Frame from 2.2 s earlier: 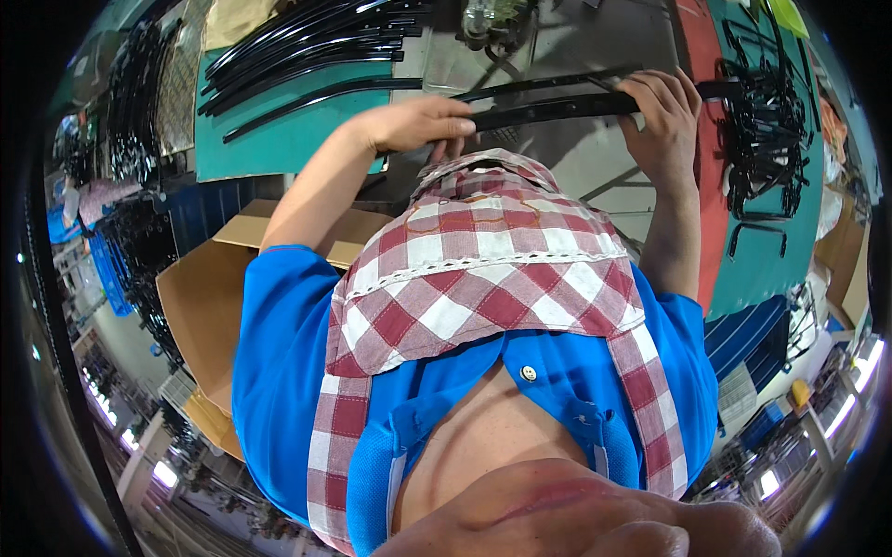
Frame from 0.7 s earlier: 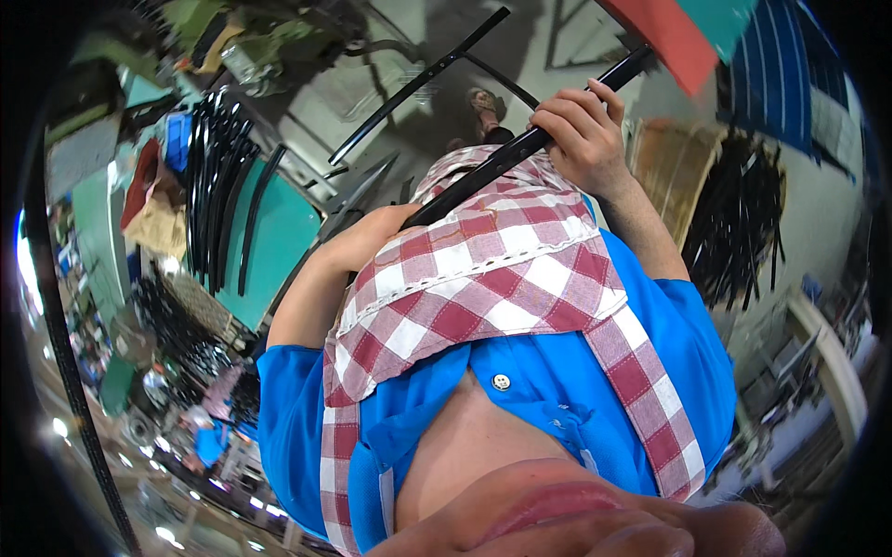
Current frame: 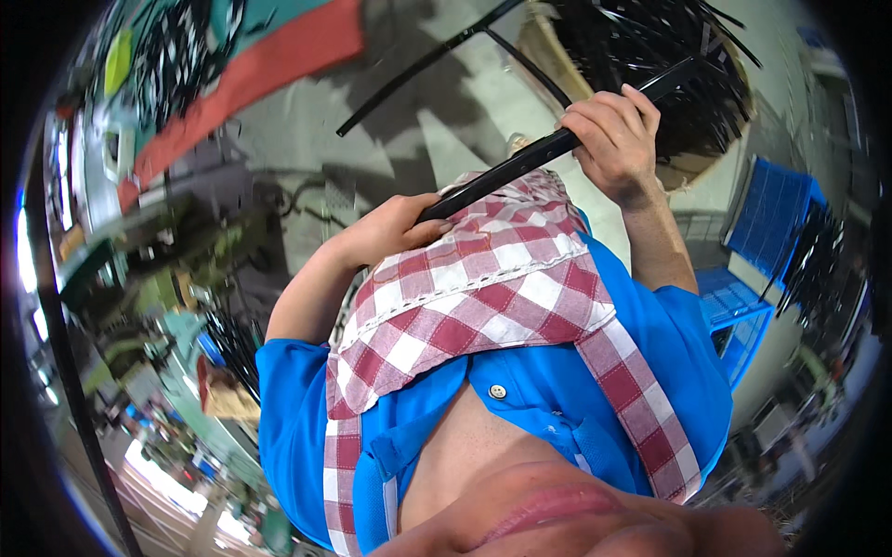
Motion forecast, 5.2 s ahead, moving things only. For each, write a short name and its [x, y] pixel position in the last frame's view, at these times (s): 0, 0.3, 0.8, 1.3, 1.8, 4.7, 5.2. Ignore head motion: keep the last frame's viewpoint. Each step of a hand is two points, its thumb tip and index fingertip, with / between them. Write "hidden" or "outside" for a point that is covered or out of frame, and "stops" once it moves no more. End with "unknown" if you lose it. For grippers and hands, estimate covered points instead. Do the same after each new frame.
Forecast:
black tubular frame with crossbar: [537, 153] [545, 146] [526, 123] [580, 100] hidden hidden hidden
left hand: [445, 225]/[442, 216] [448, 170]/[434, 155] [463, 127]/[477, 109] [410, 182]/[410, 168] [409, 215]/[407, 202] unknown
right hand: [577, 129]/[569, 120] [594, 153]/[583, 120] [569, 171]/[579, 160] [607, 130]/[609, 113] [581, 115]/[582, 105] unknown

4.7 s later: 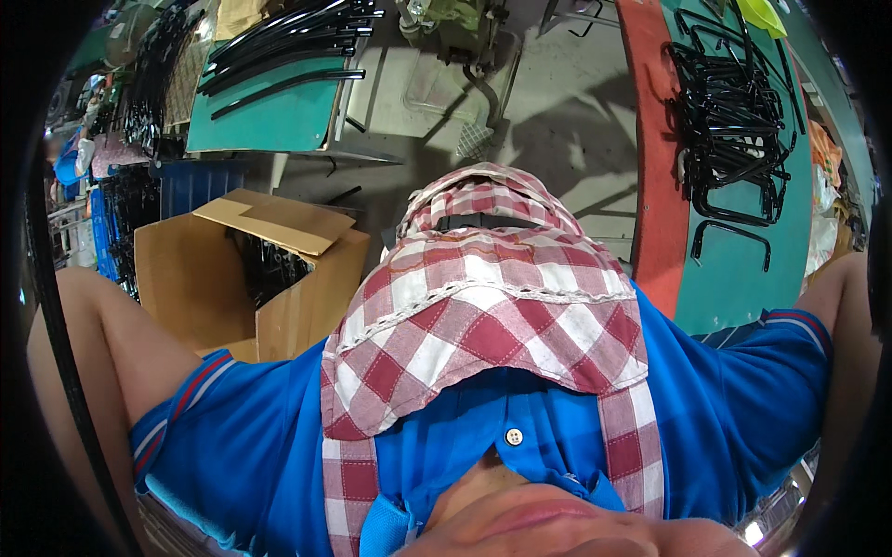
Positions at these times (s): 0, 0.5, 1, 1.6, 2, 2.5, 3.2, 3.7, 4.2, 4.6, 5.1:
curved black metal tube: [282, 86] [282, 86] [282, 86] [284, 88] [292, 112] [305, 119] [376, 69] [389, 107] [342, 123] [332, 148] [333, 138]

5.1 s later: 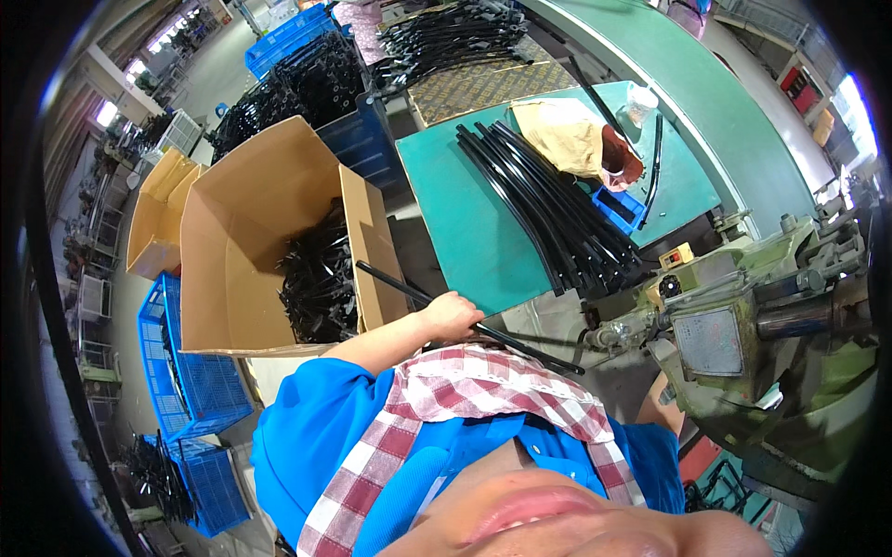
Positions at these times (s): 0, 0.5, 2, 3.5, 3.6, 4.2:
curved black metal tube: [467, 323] [467, 325] [470, 338] [583, 332] [585, 332] [622, 297]
left hand: [470, 332]/[468, 322] [472, 340]/[471, 329] [472, 348]/[473, 340] [566, 329]/[563, 329] [567, 330]/[564, 330] [619, 314]/[622, 304]
right hand: [654, 335]/[661, 334] [649, 348]/[656, 348] [632, 324]/[634, 329] [620, 386]/[646, 383] [621, 387]/[647, 385] [644, 398]/[662, 392]

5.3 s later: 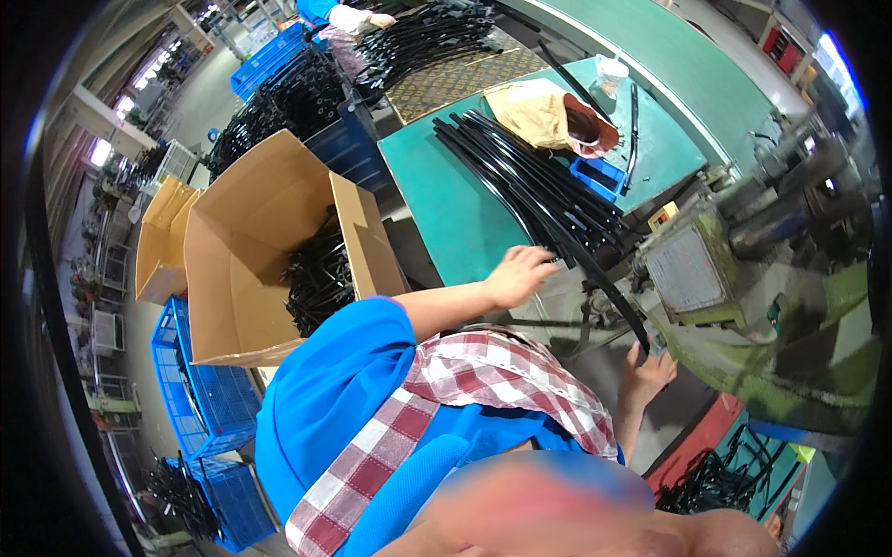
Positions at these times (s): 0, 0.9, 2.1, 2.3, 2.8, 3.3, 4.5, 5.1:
curved black metal tube: [578, 253] [578, 253] [578, 253] [578, 253] [578, 253] [578, 253] [598, 301] [603, 327]
left hand: [538, 285]/[554, 269] [448, 256]/[447, 254] [486, 298]/[488, 289] [490, 294]/[491, 289] [545, 349]/[548, 348] [540, 388]/[544, 386] [584, 284]/[589, 262] [621, 347]/[625, 332]
right hand: [638, 346]/[651, 337] [531, 281]/[533, 275] [531, 338]/[538, 326] [537, 330]/[544, 321] [582, 420]/[594, 418] [642, 520]/[652, 524] [650, 511]/[662, 514] [633, 396]/[649, 383]

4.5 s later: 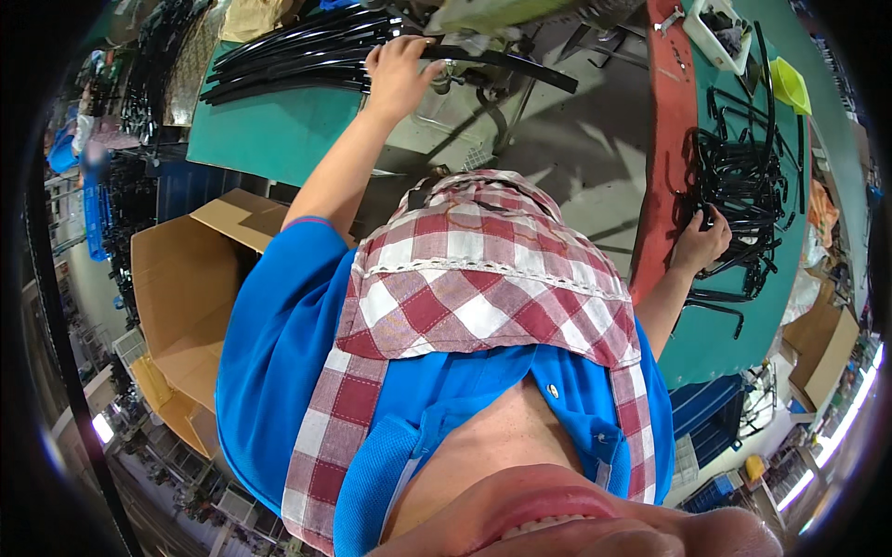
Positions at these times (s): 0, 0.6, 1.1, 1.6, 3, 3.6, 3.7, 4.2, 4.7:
curved black metal tube: [453, 53] [487, 65] [497, 87] [398, 39] [440, 170] [433, 146] [440, 134] [452, 127] [432, 124]
small flat black metal link: hidden hidden hidden hidden hidden [563, 100] [562, 101] [567, 101] [533, 102]
left hand: [437, 59]/[424, 39] [529, 79]/[519, 64] [518, 104]/[513, 72] [449, 55]/[441, 47] [484, 178]/[475, 171] [480, 165]/[506, 95] [487, 153]/[519, 82] [518, 146]/[553, 86] [497, 141]/[522, 79]
right hand: [700, 210]/[713, 206] [585, 114]/[589, 92] [595, 130]/[597, 114] [653, 194]/[667, 184] [790, 237]/[801, 215] [553, 90]/[558, 88] [548, 92]/[553, 88] [553, 103]/[570, 104] [519, 94]/[521, 90]

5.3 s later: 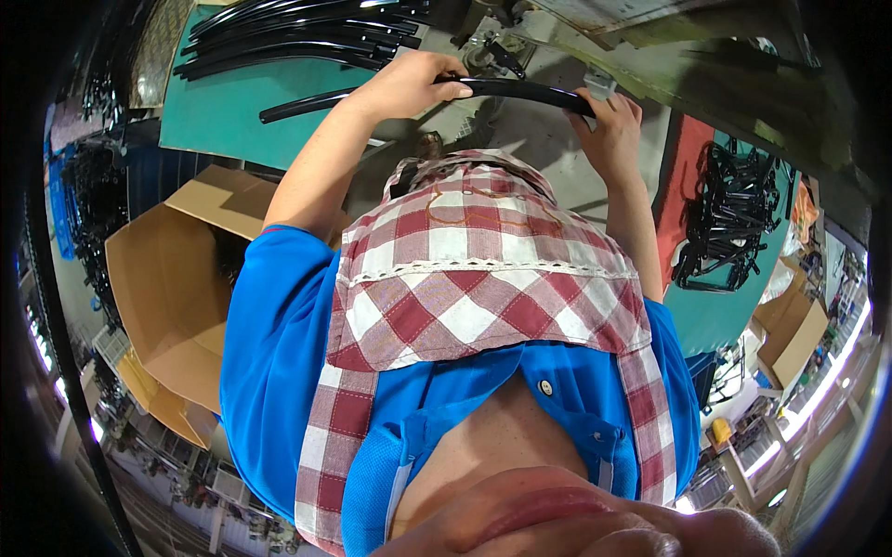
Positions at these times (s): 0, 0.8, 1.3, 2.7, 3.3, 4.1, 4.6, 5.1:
curved black metal tube: [439, 86] [431, 85] [418, 128] [331, 155] [326, 177] [374, 141] [373, 198] [378, 173]
left hand: [467, 93]/[463, 80] [460, 86]/[453, 63] [436, 133]/[443, 117] [347, 149]/[349, 127] [344, 173]/[340, 150] [399, 141]/[394, 127] [389, 192]/[382, 177] [395, 170]/[391, 153]
right hand: [573, 114]/[580, 95] [571, 109]/[578, 86] [555, 135]/[555, 114] [462, 117]/[457, 97] [448, 132]/[443, 110] [510, 125]/[512, 108] [491, 137]/[485, 118] [503, 144]/[501, 121]

